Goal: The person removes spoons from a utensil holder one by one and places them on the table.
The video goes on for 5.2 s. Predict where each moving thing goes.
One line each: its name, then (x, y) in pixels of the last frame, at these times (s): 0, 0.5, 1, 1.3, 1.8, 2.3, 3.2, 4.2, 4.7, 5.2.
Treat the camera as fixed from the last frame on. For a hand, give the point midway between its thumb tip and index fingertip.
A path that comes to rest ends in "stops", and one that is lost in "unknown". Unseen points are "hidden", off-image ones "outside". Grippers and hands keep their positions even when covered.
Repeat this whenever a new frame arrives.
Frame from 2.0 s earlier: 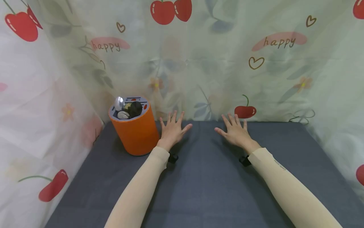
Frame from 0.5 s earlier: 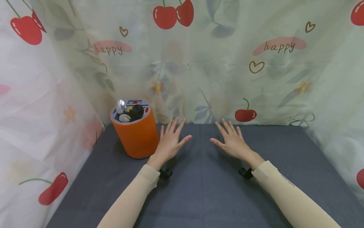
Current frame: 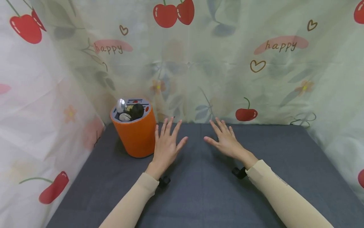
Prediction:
left hand: (184, 128) (174, 129) (155, 126) (145, 124) (129, 124) (119, 126) (124, 132) (127, 134) stops
right hand: (207, 129) (198, 128) (187, 128) (180, 125) unknown

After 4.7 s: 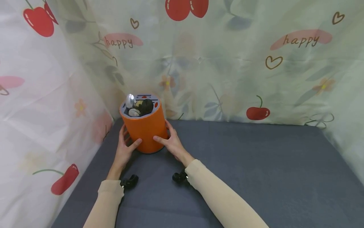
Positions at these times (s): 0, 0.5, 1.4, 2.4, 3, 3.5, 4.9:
orange utensil holder: (144, 125) (146, 124) (166, 119) (201, 119) (216, 120) (230, 122) (245, 130)
left hand: (135, 130) (136, 129) (155, 124) (187, 122) (202, 123) (213, 125) (228, 133)
right hand: (162, 127) (163, 125) (182, 121) (215, 122) (230, 123) (244, 124) (257, 133)

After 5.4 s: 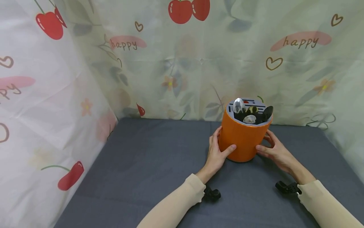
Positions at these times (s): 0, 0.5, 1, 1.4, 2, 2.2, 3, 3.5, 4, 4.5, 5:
left hand: (227, 134) (227, 135) (227, 136) (227, 137) (228, 137) (228, 137) (228, 137) (223, 137) (218, 133) (210, 125) (212, 118)

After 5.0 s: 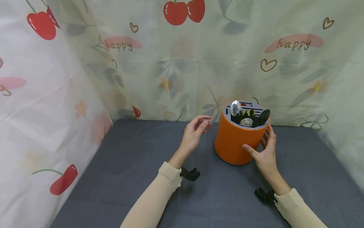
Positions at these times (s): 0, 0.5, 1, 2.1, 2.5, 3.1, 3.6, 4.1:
left hand: (208, 119) (210, 115) (215, 108) (233, 105) (240, 111) (245, 114) stops

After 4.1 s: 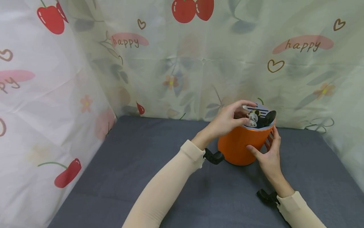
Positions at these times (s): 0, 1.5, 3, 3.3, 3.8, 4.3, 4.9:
silver spoon with round bowl: (253, 118) (245, 105) (191, 87) (184, 91) (185, 109) (191, 128) (193, 144)
left hand: (251, 113) (239, 98) (190, 83) (183, 87) (185, 95) (189, 110) (193, 122)

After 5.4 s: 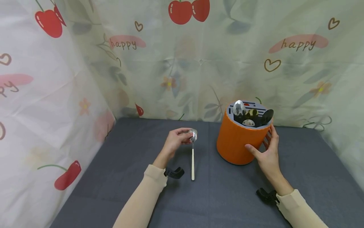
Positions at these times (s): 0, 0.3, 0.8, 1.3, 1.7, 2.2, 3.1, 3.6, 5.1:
silver spoon with round bowl: (193, 154) (194, 158) (194, 160) (195, 162) stops
left hand: (193, 131) (194, 135) (195, 138) (196, 140) (196, 142) (196, 142) (194, 138) (193, 134) (212, 114)

